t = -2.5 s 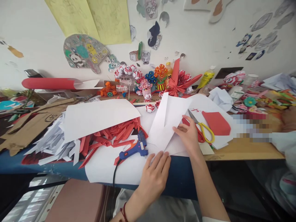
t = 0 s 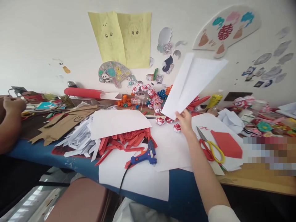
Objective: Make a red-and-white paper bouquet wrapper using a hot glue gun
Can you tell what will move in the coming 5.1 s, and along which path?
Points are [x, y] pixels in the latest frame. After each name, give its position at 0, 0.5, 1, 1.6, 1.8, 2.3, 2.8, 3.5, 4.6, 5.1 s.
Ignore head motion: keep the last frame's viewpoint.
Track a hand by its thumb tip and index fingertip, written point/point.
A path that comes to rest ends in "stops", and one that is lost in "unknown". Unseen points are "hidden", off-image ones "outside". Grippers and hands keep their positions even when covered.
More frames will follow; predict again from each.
folded white paper wrapper: [191, 83] [192, 93] [183, 111] [184, 113] stops
white paper sheet: [119, 123] [120, 121] [118, 116] [151, 78] [161, 71] [139, 97] [114, 93] [124, 96] [122, 88] [125, 84]
right hand: [176, 112]/[177, 110] [183, 115]/[184, 111] [184, 121]/[184, 118] [173, 117]/[181, 103] [164, 110]/[161, 105] [153, 108]/[151, 108] [129, 103]/[127, 98] unknown

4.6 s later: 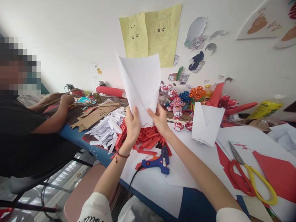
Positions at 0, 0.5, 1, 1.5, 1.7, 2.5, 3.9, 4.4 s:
white paper sheet: [141, 88] [145, 84] [151, 86] [155, 87] [155, 88] [151, 89] [155, 90] [156, 89]
left hand: [135, 106]/[137, 107] [142, 110]/[141, 105] [146, 110]/[147, 105] [148, 111]/[148, 107] [148, 111]/[148, 106] [145, 109]/[145, 105] [152, 111]/[149, 108] [156, 118]/[152, 109]
right hand: [148, 108]/[149, 101] [150, 107]/[153, 96] [164, 96]/[157, 90] [158, 104]/[156, 93] [156, 106]/[156, 95] [154, 107]/[157, 95] [155, 104]/[162, 96] [155, 104]/[161, 97]

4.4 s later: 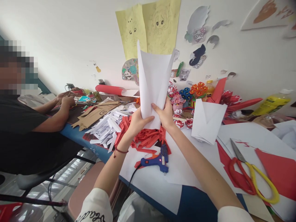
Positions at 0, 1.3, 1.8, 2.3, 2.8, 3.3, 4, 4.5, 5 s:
white paper sheet: [154, 86] [145, 93] [140, 94] [141, 93] [132, 90] [139, 109] [149, 85] [159, 72] [155, 75]
left hand: [154, 117]/[150, 108] [145, 109]/[144, 107] [124, 80]/[120, 85] unknown
right hand: [152, 102]/[159, 95] [149, 124]/[148, 118] [151, 127]/[149, 120] [155, 123]/[154, 118] [158, 121]/[165, 118] [159, 125]/[163, 122] [162, 119]/[162, 115] [158, 113]/[157, 106] [153, 116]/[153, 108]

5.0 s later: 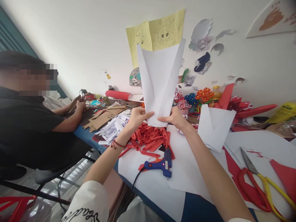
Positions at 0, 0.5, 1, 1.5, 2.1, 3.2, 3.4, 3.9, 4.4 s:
white paper sheet: [159, 83] [161, 87] [159, 89] [154, 89] [159, 85] [162, 82] [163, 83] [164, 80] [166, 75]
left hand: [156, 113]/[154, 114] [149, 102]/[148, 104] [146, 85]/[143, 86] [131, 58]/[130, 59] unknown
right hand: [157, 120]/[157, 113] [155, 122]/[155, 110] [155, 123]/[155, 109] [155, 125]/[154, 113] [157, 122]/[157, 112] [160, 117]/[160, 110] [159, 117]/[160, 110] [159, 116]/[160, 109] [159, 114]/[161, 109]

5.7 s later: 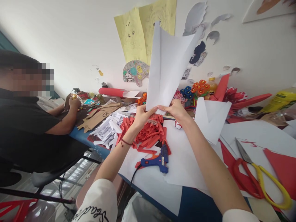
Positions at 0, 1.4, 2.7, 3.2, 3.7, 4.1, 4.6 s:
white paper sheet: [169, 69] [173, 65] [174, 90] [185, 101] [196, 85] [172, 83] [164, 100]
left hand: [159, 107]/[153, 113] [156, 108]/[154, 115] [168, 122]/[164, 132] [172, 136]/[168, 147] [162, 137]/[159, 147] [158, 127]/[155, 136] [161, 132]/[157, 144]
right hand: [156, 107]/[158, 103] [158, 105]/[163, 108] [180, 97]/[184, 97] unknown

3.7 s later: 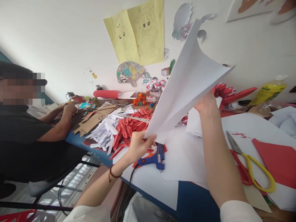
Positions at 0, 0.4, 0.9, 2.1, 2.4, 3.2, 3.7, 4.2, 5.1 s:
white paper sheet: [185, 83] [161, 82] [155, 99] [174, 112] [163, 77] [191, 114] [189, 135] [180, 131] [180, 131]
blue hot glue gun: [155, 158] [155, 158] [155, 158] [155, 158] [155, 158] [155, 158] [155, 160] [155, 170] [139, 170]
small red paper scrap: [165, 148] [165, 148] [165, 148] [165, 148] [165, 148] [165, 148] [165, 148] [166, 154] [159, 149]
left hand: [156, 136]/[154, 145] [151, 125]/[149, 135] [155, 130]/[152, 142] [162, 149]/[160, 162] [159, 125]/[157, 135] [154, 147]/[155, 144] [154, 165]/[153, 152] [149, 175]/[152, 160] [133, 175]/[138, 161]
right hand: [198, 79]/[193, 85] [176, 96]/[168, 100] [167, 92]/[169, 94] [202, 85]/[204, 86] [207, 70]/[208, 73] [189, 143]/[191, 143] [189, 155]/[194, 166] [166, 139]/[166, 140] [163, 136]/[167, 140]

